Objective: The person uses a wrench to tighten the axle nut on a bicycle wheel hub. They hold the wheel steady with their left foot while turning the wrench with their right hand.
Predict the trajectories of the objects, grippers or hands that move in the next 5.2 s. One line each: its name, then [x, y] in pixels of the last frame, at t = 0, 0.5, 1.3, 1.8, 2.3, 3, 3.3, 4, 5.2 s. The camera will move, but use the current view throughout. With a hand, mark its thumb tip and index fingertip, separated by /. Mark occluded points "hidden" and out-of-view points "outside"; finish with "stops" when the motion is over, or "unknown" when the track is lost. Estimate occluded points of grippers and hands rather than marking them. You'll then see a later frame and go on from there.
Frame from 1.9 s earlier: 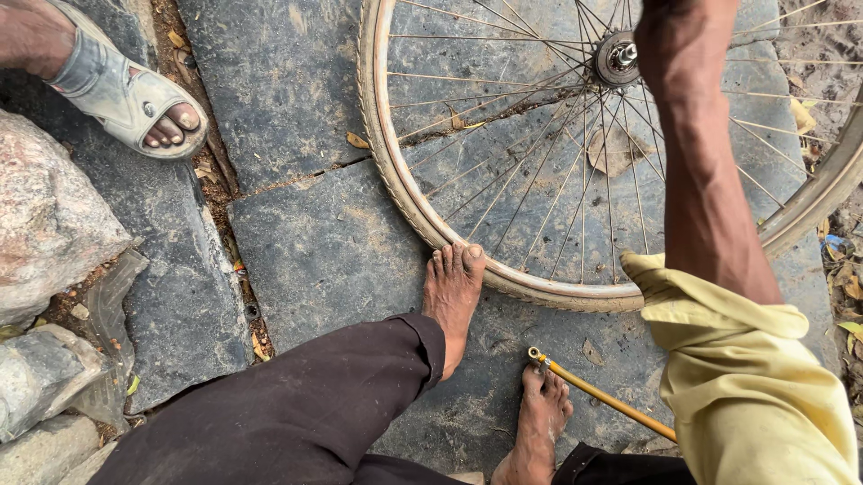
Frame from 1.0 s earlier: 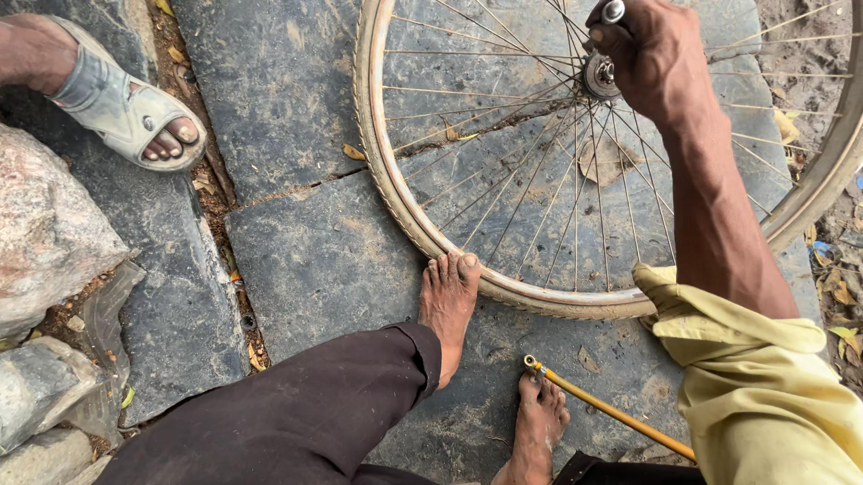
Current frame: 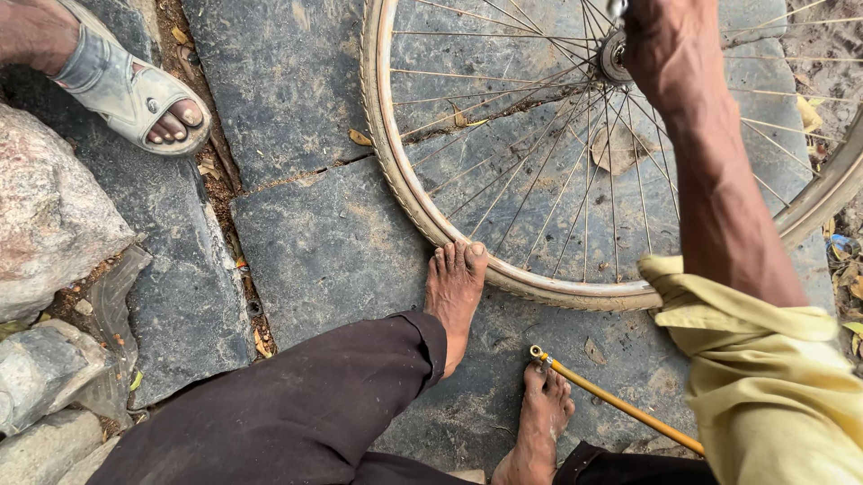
metal wrench: [618, 8] [658, 42] [723, 96] [736, 92] [733, 128] [733, 106] [730, 105] [749, 110] [742, 120]
right hand: [648, 10]/[629, 22] outside [741, 101]/[735, 99] [759, 94]/[761, 89] [747, 129]/[755, 125] [773, 100]/[772, 113] [773, 102]/[745, 105] [786, 107]/[768, 110] [779, 129]/[766, 128]

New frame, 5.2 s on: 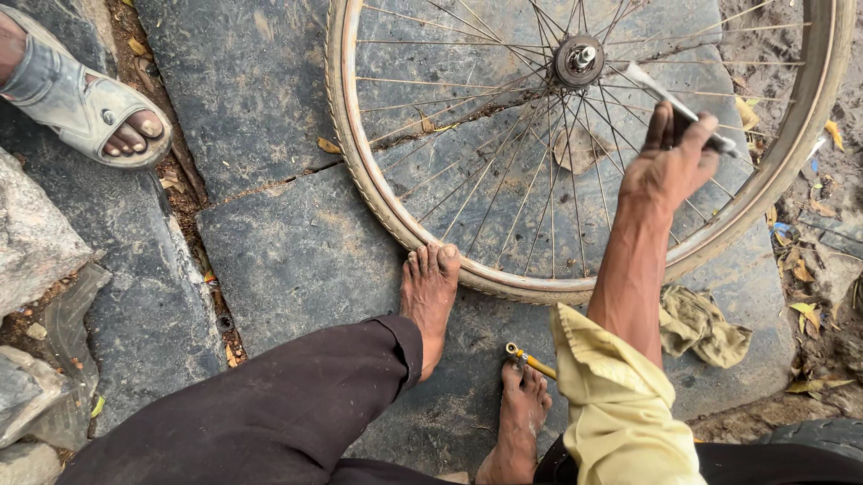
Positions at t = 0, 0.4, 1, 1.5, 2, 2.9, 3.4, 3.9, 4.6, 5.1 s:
metal wrench: [682, 110] [652, 118] [668, 135] [653, 45] [652, 13] [644, 13] [598, 113] [570, 98] [571, 111] [572, 114]
right hand: [715, 117]/[704, 117] [653, 107]/[656, 110] [662, 109]/[667, 115] [670, 41]/[681, 43] outside [642, 15]/[638, 6] [600, 129]/[588, 104] [565, 127]/[570, 100] [571, 138]/[567, 113] [571, 133]/[570, 111]

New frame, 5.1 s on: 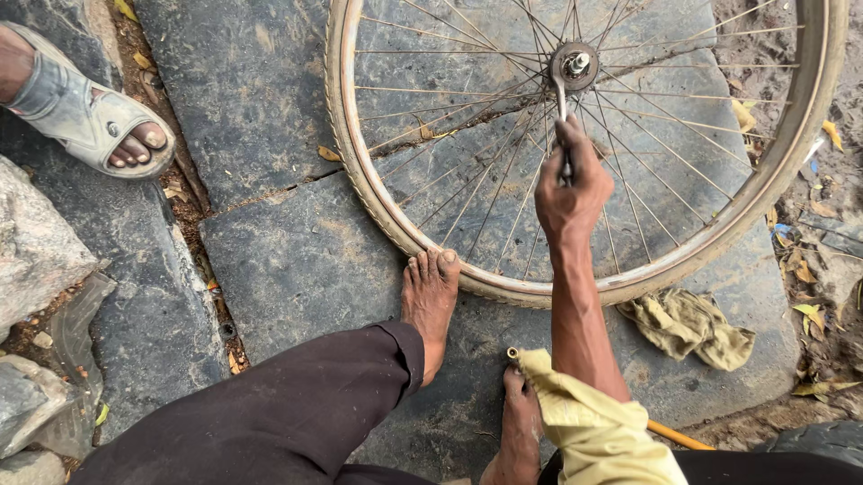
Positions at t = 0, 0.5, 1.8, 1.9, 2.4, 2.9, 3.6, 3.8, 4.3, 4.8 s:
metal wrench: [564, 124] [569, 126] [582, 109] [598, 116] [588, 124] [594, 126] [583, 125] [588, 120] [598, 115] [604, 112]
right hand: [564, 142]/[562, 121] [570, 148]/[571, 125] [597, 141]/[591, 118] [606, 140]/[601, 115] [599, 150]/[592, 130] [602, 150]/[594, 122] [584, 150]/[582, 125] [587, 150]/[584, 127] [596, 142]/[594, 115] [610, 141]/[594, 114]

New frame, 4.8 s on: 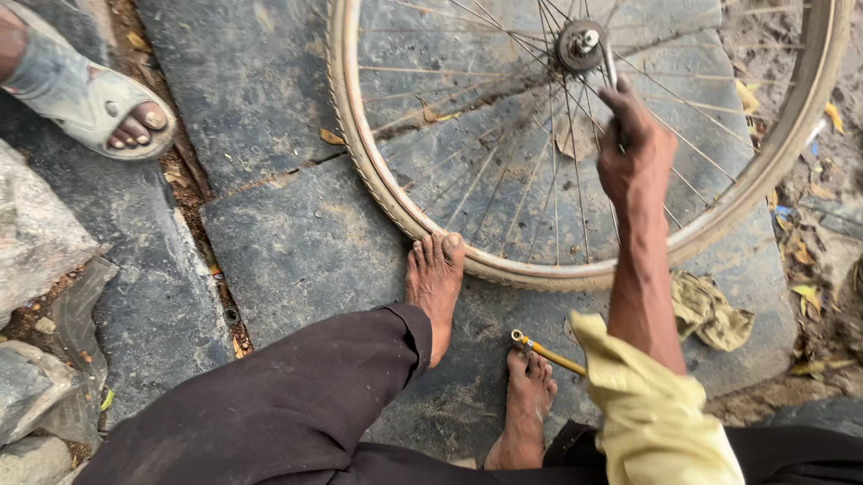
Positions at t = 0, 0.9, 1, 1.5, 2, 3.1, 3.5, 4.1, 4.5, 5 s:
metal wrench: [614, 89] [629, 92] [628, 80] [619, 105] [618, 113] [570, 115] [561, 112] [554, 106] [559, 105] [543, 104]
right hand: [619, 119]/[603, 91] [639, 123]/[635, 88] [634, 104]/[629, 69] [618, 126]/[624, 93] [618, 141]/[622, 110] [576, 143]/[579, 116] [561, 133]/[571, 100] [551, 124]/[562, 94] [557, 132]/[565, 103] [540, 129]/[551, 99]

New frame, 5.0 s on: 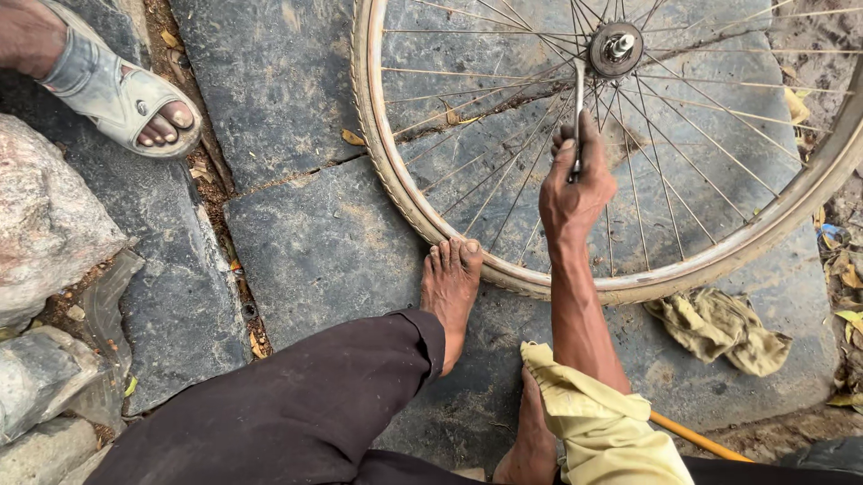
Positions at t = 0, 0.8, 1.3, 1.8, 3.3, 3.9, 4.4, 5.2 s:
metal wrench: [578, 117] [578, 96] [585, 101] [680, 100] [659, 133] [670, 149] [841, 216] [844, 402]
left hand: [462, 272]/[468, 246] [465, 269]/[468, 244] [461, 274]/[462, 246] [462, 273]/[467, 248] [466, 274]/[471, 242] [467, 271]/[471, 245] [471, 271]/[473, 255] [465, 287]/[468, 265]
right hand: [574, 143]/[588, 112] [570, 124]/[587, 93] [581, 129]/[593, 99] [689, 116]/[690, 86] [665, 144]/[658, 121] [674, 138]/[656, 128] [847, 234]/[859, 203] [851, 379]/[834, 382]

